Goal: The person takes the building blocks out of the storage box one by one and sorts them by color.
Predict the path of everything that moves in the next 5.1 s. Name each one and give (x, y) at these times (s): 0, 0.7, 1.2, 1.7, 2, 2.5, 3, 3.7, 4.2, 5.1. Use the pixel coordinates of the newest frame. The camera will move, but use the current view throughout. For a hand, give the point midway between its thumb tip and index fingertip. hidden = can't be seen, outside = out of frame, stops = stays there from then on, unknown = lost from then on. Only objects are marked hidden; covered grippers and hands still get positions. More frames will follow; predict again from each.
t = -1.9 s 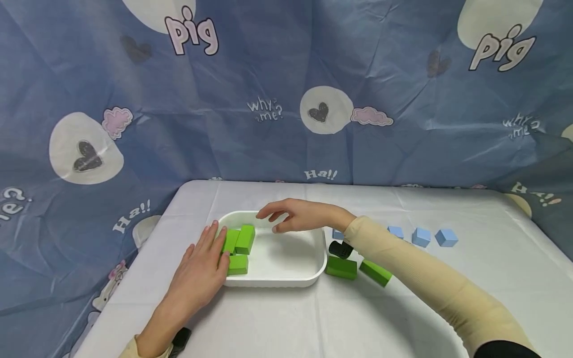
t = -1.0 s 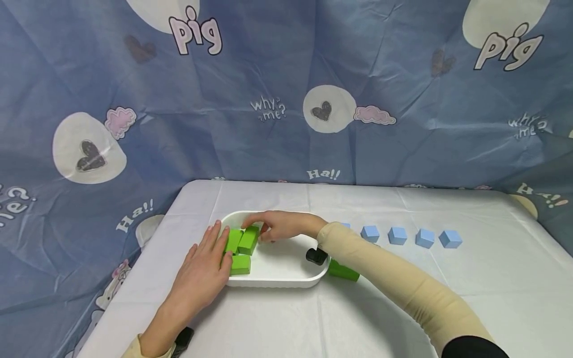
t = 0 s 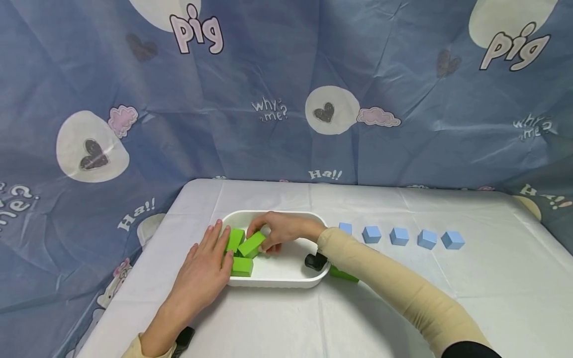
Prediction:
green rectangular block: (252, 244) (254, 234) (270, 219) (293, 219) (310, 219) (348, 224) (381, 234) (411, 257) (418, 268) (417, 274)
right hand: (248, 246) (251, 234) (267, 220) (290, 220) (307, 221) (343, 226) (376, 236) (405, 259) (413, 269) (415, 263)

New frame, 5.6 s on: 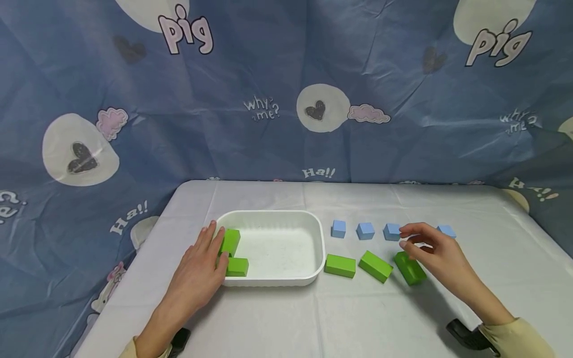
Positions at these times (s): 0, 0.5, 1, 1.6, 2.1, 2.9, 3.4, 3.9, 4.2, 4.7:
right hand: (394, 238) (363, 231) (329, 227) (283, 221) (252, 215) (234, 259) (235, 263) (235, 264) (236, 258) (237, 257)

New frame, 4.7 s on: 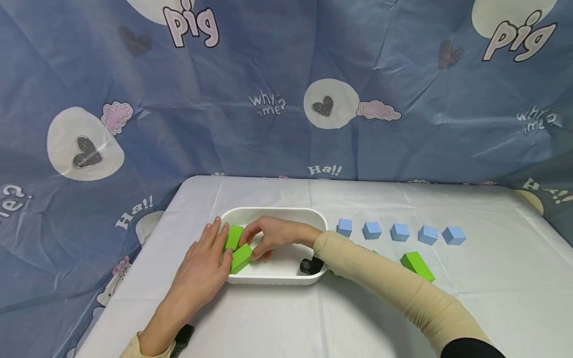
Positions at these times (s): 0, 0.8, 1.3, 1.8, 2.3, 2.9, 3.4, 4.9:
green rectangular block: (241, 258) (247, 250) (253, 233) (265, 220) (283, 220) (314, 217) (347, 218) (438, 246)
right hand: (241, 254) (247, 242) (255, 227) (268, 217) (287, 218) (318, 218) (351, 220) (440, 249)

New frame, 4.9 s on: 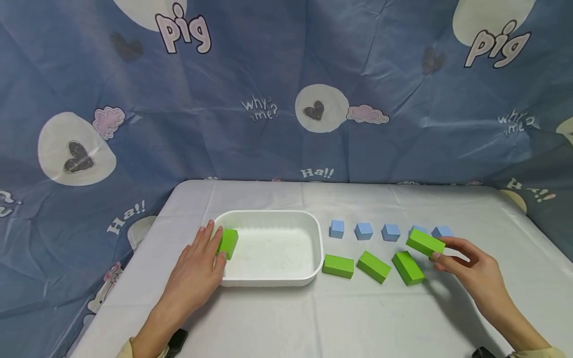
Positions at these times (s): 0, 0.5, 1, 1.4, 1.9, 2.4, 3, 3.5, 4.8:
green rectangular block: (425, 244) (439, 260) (434, 264) stops
right hand: (429, 247) (440, 261) (438, 266) (437, 270) (442, 266) (423, 248) (381, 234) (350, 228) (266, 224)

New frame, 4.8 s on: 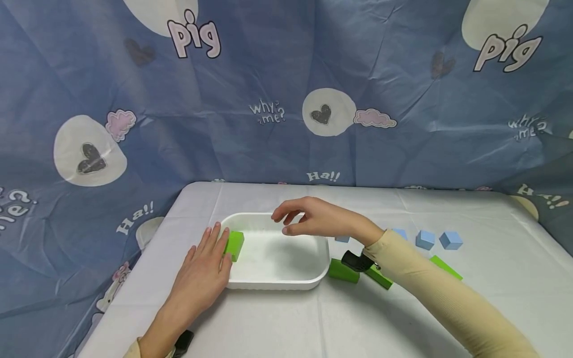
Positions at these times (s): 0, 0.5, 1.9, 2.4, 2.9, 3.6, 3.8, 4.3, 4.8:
green rectangular block: (235, 245) (235, 245) (238, 260) (240, 261) (242, 253) (257, 238) (259, 236) (273, 235) (294, 236)
right hand: (272, 227) (249, 224) (238, 254) (240, 255) (243, 248) (260, 233) (263, 233) (277, 233) (297, 235)

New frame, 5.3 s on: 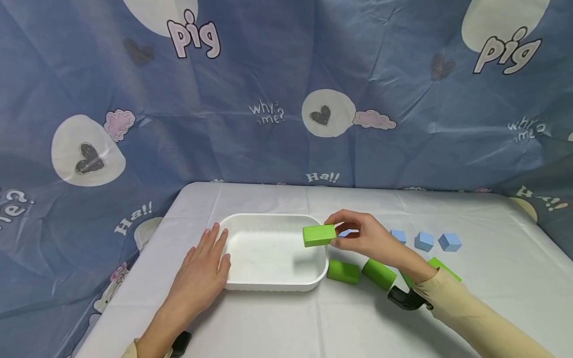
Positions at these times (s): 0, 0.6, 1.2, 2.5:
green rectangular block: (319, 235) (353, 234) (398, 236) (476, 264)
right hand: (322, 235) (357, 235) (401, 238) (481, 262)

